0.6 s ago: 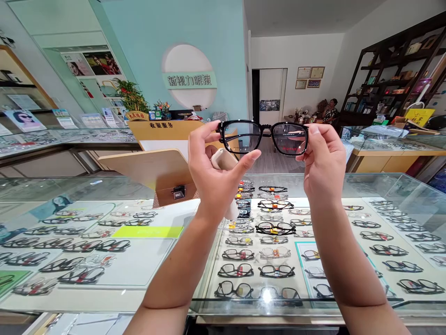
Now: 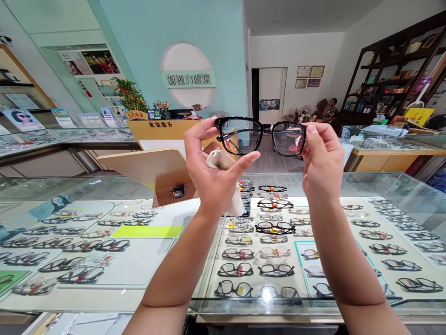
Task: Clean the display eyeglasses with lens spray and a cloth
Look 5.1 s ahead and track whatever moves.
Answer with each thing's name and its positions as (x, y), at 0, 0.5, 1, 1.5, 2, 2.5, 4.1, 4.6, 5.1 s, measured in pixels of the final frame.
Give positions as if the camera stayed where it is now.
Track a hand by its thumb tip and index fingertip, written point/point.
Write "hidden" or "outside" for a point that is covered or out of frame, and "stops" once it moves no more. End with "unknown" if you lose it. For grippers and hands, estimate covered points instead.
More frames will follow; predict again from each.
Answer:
black-framed eyeglasses: (265, 136) (263, 135) (260, 138) (270, 134) (262, 136) (244, 147) (271, 214) stops
dark tortoiseshell eyeglasses: (275, 204) (275, 204) (275, 204) (275, 204) (275, 204) (275, 204) (275, 204) (273, 199) (270, 153)
beige cleaning cloth: (226, 172) (236, 184) (236, 188) (233, 207) (231, 209) (202, 183) (183, 185) (193, 187) (218, 195)
left hand: (261, 160)/(215, 120) (255, 151)/(218, 124) (252, 155)/(219, 127) (235, 129)/(243, 144) (251, 137)/(266, 165) (167, 110)/(197, 135) (157, 104)/(171, 128) (173, 118)/(181, 133) (239, 147)/(233, 155)
right hand: (310, 126)/(300, 130) (306, 127)/(298, 133) (302, 130)/(296, 136) (281, 142)/(279, 136) (263, 158)/(257, 153) (250, 163)/(252, 165) (275, 204)/(274, 195) (281, 199)/(277, 196) (279, 160)/(272, 156)

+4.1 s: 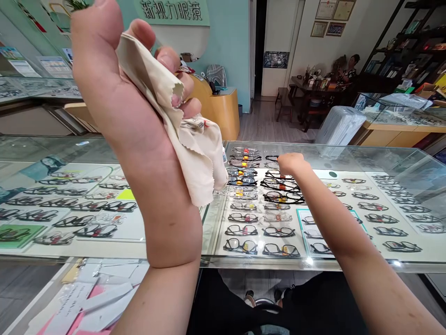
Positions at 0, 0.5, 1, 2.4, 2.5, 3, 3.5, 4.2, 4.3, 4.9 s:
dark tortoiseshell eyeglasses: (279, 175) (282, 170) (300, 109) (287, 108) (286, 111) (299, 108) (336, 79) (368, 58) (377, 55) (416, 42)
beige cleaning cloth: (190, 140) (208, 142) (252, 157) (262, 154) (261, 154) (240, 74) (261, 172) (258, 171) (247, 177) (252, 200)
left hand: outside/(156, 34) outside/(177, 39) (268, 89)/(257, 104) (294, 104)/(279, 111) (286, 99)/(276, 103) (244, 68)/(240, 55) (289, 121)/(296, 118) (274, 120)/(277, 98) (268, 126)/(268, 119) (240, 124)/(237, 119)
right hand: (284, 175)/(282, 167) (291, 171)/(286, 167) (310, 121)/(299, 116) (291, 117)/(294, 123) (291, 118)/(297, 125) (308, 116)/(311, 124) (347, 81)/(334, 95) (371, 61)/(363, 81) (377, 60)/(373, 79) (407, 49)/(394, 78)

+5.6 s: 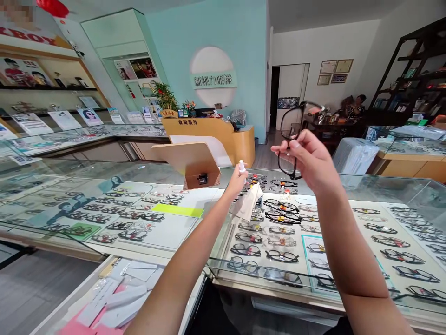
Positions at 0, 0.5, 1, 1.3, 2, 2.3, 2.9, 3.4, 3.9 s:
dark tortoiseshell eyeglasses: (291, 141) (275, 185) (265, 193) (272, 187) (286, 178) (288, 177) (289, 177) (288, 178) (286, 179)
beige cleaning cloth: (249, 202) (249, 202) (249, 202) (249, 202) (249, 202) (249, 202) (249, 202) (256, 194) (247, 194)
small white spray bottle: (242, 170) (241, 185) (252, 187) (255, 190) (228, 180) (222, 178) stops
left hand: (249, 170)/(248, 167) (237, 167)/(243, 192) (258, 182)/(254, 195) (261, 186)/(256, 199) unknown
right hand: (289, 142)/(295, 148) (275, 183)/(279, 189) (265, 191)/(269, 198) (273, 184)/(276, 190) (288, 173)/(289, 178) (290, 172)/(290, 177) (292, 172)/(292, 176) (290, 173)/(292, 178) (287, 175)/(290, 180)

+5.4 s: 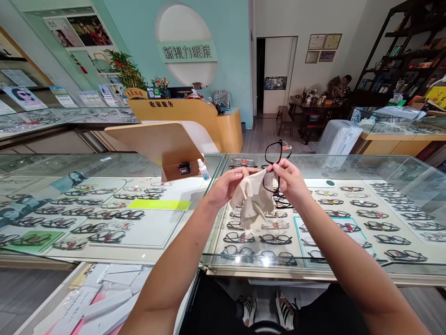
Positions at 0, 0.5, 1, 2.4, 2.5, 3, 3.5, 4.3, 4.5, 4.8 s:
dark tortoiseshell eyeglasses: (273, 167) (278, 163) (270, 167) (299, 92) (299, 93) (287, 98) (292, 96) (299, 98) (290, 99) (286, 101)
beige cleaning cloth: (252, 195) (272, 202) (268, 204) (306, 122) (303, 124) (301, 110) (297, 127) (298, 127) (293, 126) (291, 130)
left hand: (246, 175)/(245, 183) (265, 186)/(275, 183) (276, 189)/(261, 180) (299, 109)/(298, 121) (299, 115)/(299, 120) (296, 109)/(285, 116) (296, 125)/(292, 120) (304, 118)/(292, 119) (307, 118)/(291, 114) (284, 105)/(283, 115)
right hand: (273, 164)/(277, 170) (277, 161)/(282, 168) (269, 168)/(274, 173) (305, 90)/(302, 110) (308, 90)/(302, 106) (293, 101)/(284, 116) unknown

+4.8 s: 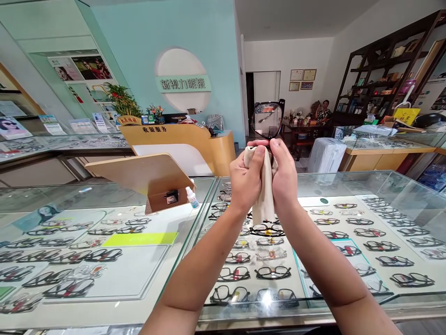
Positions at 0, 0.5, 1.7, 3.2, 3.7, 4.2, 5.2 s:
dark tortoiseshell eyeglasses: (267, 139) (275, 137) (262, 167) (266, 169) (257, 174) (271, 149) (276, 152)
beige cleaning cloth: (264, 186) (267, 184) (245, 183) (249, 187) (243, 193) (228, 183) (224, 177)
left hand: (265, 144)/(267, 149) (283, 155)/(273, 148) (243, 134)/(253, 151) (265, 171)/(255, 157) (247, 136)/(240, 164) (215, 122)/(224, 136) (268, 173)/(244, 123)
right hand: (270, 136)/(263, 148) (279, 134)/(270, 145) (260, 162)/(258, 175) (264, 165)/(262, 176) (256, 172)/(252, 181) (276, 143)/(271, 158) (292, 141)/(288, 145)

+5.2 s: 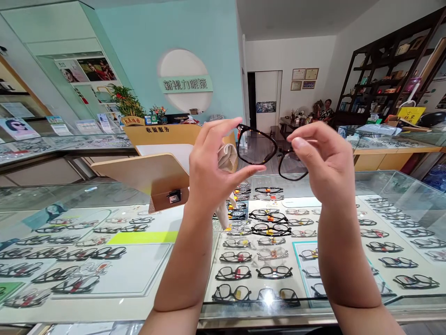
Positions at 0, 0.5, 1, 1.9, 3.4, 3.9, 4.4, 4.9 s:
dark tortoiseshell eyeglasses: (277, 152) (254, 126) (259, 126) (262, 125) (256, 128) stops
beige cleaning cloth: (226, 177) (216, 190) (212, 185) (216, 185) (217, 187) (216, 187) (218, 188) (220, 190)
left hand: (270, 173)/(246, 123) (247, 148)/(208, 117) (246, 144)/(222, 119) (246, 143)/(224, 123) (247, 144)/(219, 118) (246, 145)/(219, 117) (246, 143)/(220, 118) (247, 143)/(224, 120)
right hand: (293, 141)/(290, 145) (279, 148)/(297, 111) (285, 144)/(296, 113) (286, 143)/(298, 106) (277, 147)/(284, 125) (276, 146)/(284, 125) (277, 146)/(285, 123) (279, 145)/(293, 116)

